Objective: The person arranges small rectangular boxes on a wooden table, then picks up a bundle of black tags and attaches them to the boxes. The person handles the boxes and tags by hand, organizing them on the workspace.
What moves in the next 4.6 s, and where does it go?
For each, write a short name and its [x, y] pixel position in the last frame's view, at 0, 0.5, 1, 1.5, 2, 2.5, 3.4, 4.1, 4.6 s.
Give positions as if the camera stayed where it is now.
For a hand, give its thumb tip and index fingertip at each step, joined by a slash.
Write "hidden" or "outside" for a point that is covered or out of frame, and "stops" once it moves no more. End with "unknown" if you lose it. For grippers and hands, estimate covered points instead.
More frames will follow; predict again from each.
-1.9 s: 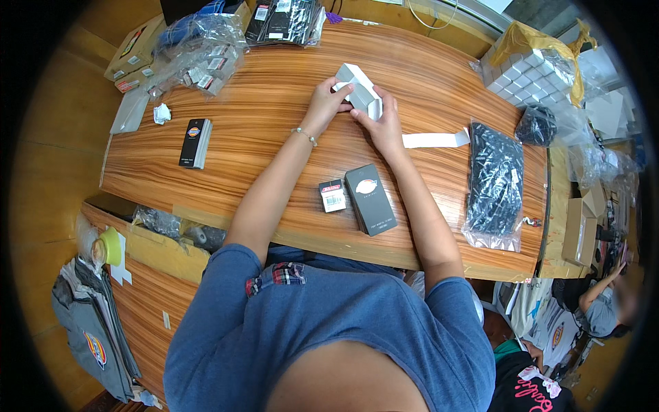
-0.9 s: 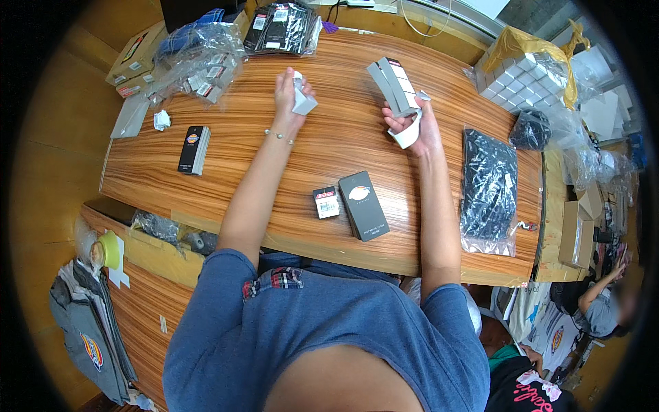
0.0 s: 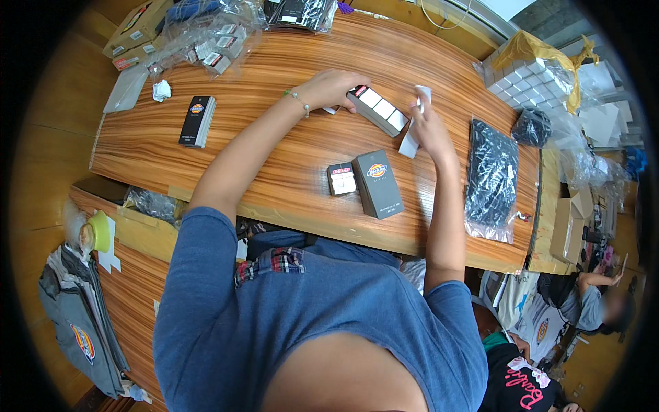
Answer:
long white paper strip: [415, 124] [399, 80] [348, 80] [366, 127] [388, 144] [350, 96] [231, 80] hidden hidden
left hand: [353, 112]/[370, 88] [396, 80]/[396, 56] [327, 53]/[332, 37] [383, 91]/[378, 69] [404, 124]/[427, 122] [354, 79]/[370, 75] [244, 56]/[252, 59] [143, 68]/[155, 80] [173, 63]/[174, 56]
right hand: [413, 102]/[414, 99] [419, 48]/[400, 49] [355, 77]/[354, 69] [387, 64]/[352, 61] [398, 86]/[375, 82] [398, 78]/[346, 76] [371, 138]/[368, 110] [451, 147]/[449, 132] [423, 135]/[427, 121]

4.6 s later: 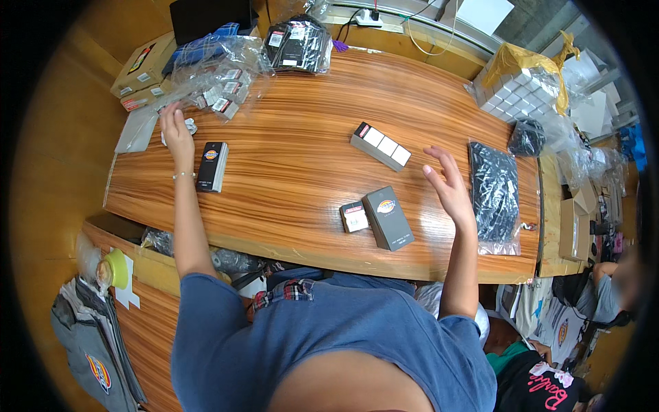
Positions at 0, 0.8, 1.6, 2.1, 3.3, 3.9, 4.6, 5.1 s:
stack of small barcode tags: [354, 217] [354, 217] [354, 217] [354, 217] [404, 142] [383, 136] [399, 140] [416, 141]
left hand: [184, 110]/[183, 102] [357, 163]/[366, 139] [366, 148]/[369, 139] [369, 158]/[368, 135] [378, 143]/[381, 137] [369, 138]/[366, 138] [367, 130]/[366, 132] [353, 131]/[351, 135]
right hand: [425, 167]/[427, 152] [387, 171]/[388, 142] [405, 167]/[417, 147] [411, 215]/[418, 193] [392, 156]/[426, 126] [390, 158]/[415, 125] [410, 145]/[403, 130] [429, 144]/[414, 136]

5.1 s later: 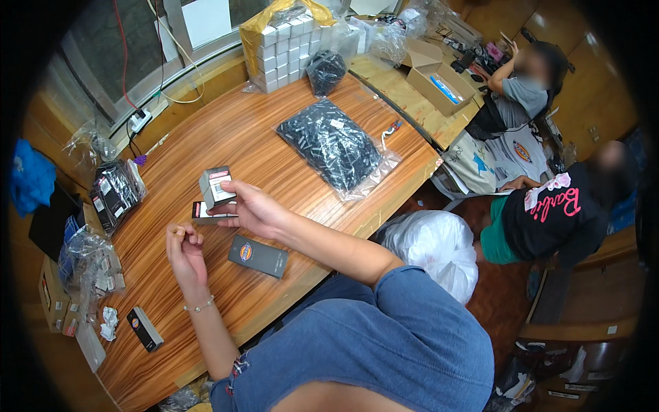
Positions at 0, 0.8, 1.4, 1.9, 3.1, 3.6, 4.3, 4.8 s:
stack of small barcode tags: [218, 187] [212, 202] [186, 231] [179, 227] [177, 237] [182, 235] [172, 257] [175, 261]
left hand: [176, 229]/[179, 232] [145, 270]/[142, 267] [164, 251]/[164, 248] [180, 240]/[179, 240] [142, 272]/[140, 268] [124, 288]/[124, 286] [158, 266]/[160, 254] [167, 264]/[170, 250]
right hand: [223, 183]/[213, 187] [218, 189]/[207, 201] [189, 228]/[187, 216] [187, 238]/[176, 201] [175, 236]/[176, 224] [180, 226]/[181, 228] [168, 250]/[174, 247] [173, 258]/[179, 250]

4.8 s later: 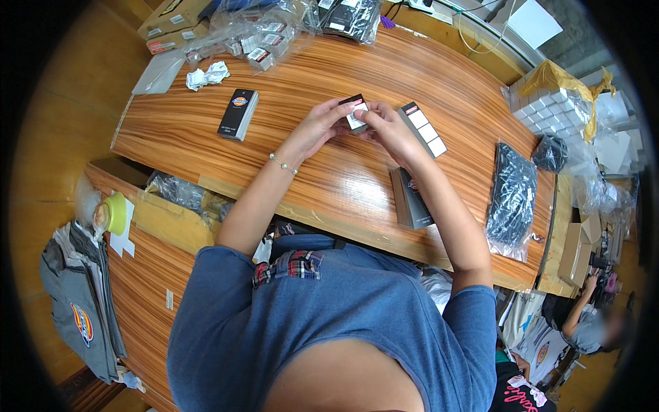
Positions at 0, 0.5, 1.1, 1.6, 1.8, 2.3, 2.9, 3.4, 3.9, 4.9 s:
stack of small barcode tags: [355, 113] [353, 103] [291, 103] [269, 104] [266, 105] [251, 110] [249, 106] [246, 104] [248, 99] [248, 99]
stack of narrow black logo tags: [238, 114] [238, 114] [240, 111] [220, 106] [221, 100] [215, 108] stops
left hand: [350, 106]/[354, 100] [377, 120]/[353, 84] [254, 101]/[230, 80] [231, 113]/[205, 88] [243, 92]/[217, 75] [243, 113]/[259, 99] [248, 102]/[262, 92] [243, 104]/[261, 87] [336, 115]/[350, 86] [391, 141]/[405, 125]
right hand: [358, 110]/[360, 110] [364, 102]/[347, 103] [291, 94]/[290, 102] [265, 99]/[266, 105] [262, 101]/[267, 102] [244, 115]/[267, 92] [248, 110]/[270, 98] [420, 121]/[405, 106] [463, 167]/[463, 156] [413, 158]/[423, 135]

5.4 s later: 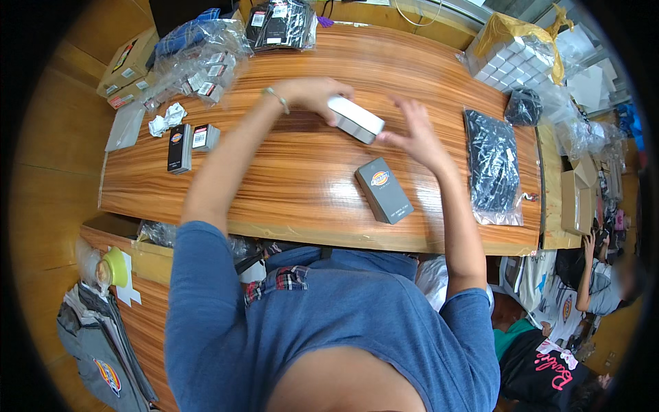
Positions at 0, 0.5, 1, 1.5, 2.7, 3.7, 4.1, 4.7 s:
stack of long tags with white labels: [355, 119] [313, 169] [318, 190] [308, 192] stops
stack of small barcode tags: [205, 137] [205, 137] [205, 137] [205, 137] [247, 110] [392, 195] stops
thin stack of small barcode tags: hidden hidden hidden hidden hidden [200, 140] [211, 137] [214, 136]
stack of gray logo tags: [384, 191] [384, 191] [363, 187] [358, 186] stops
left hand: [331, 126]/[348, 106] [296, 159]/[315, 155] [308, 178]/[332, 167] [301, 161]/[320, 138] [256, 118]/[238, 104] [250, 127]/[239, 119] [221, 140]/[201, 125] [217, 148]/[208, 134]
right hand: [383, 134]/[392, 102] [401, 191]/[398, 181] [375, 190]/[372, 181] [381, 186]/[377, 175] [409, 131]/[408, 127] [403, 185]/[399, 166] [394, 215]/[383, 178] [398, 209]/[396, 179]

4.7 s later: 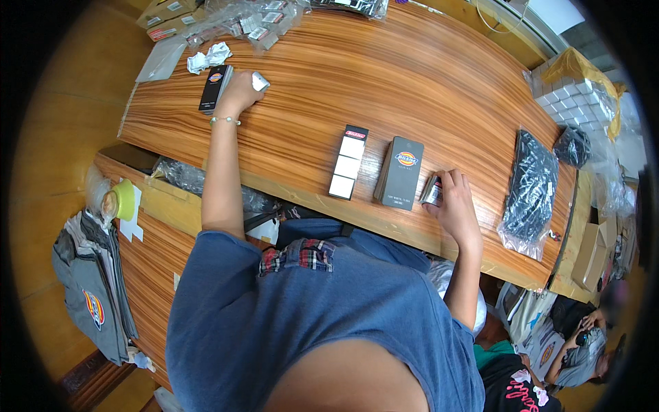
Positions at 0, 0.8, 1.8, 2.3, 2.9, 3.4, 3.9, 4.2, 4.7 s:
thin stack of small barcode tags: [259, 81] [253, 83] [352, 81] [442, 198] hidden hidden hidden hidden hidden
left hand: [259, 94]/[252, 78] [259, 93]/[245, 86] [349, 94]/[343, 64] [428, 152]/[437, 91] [352, 124]/[334, 68] [344, 123]/[331, 72] [338, 110]/[321, 62] [298, 85]/[280, 57] [275, 85]/[265, 70]
right hand: [432, 206]/[439, 176] [431, 205]/[445, 159] [451, 156]/[463, 134] [450, 197]/[444, 181] [432, 201]/[434, 170] [430, 206]/[431, 182] [506, 225]/[530, 222] [578, 192]/[590, 189] [586, 154]/[583, 154]

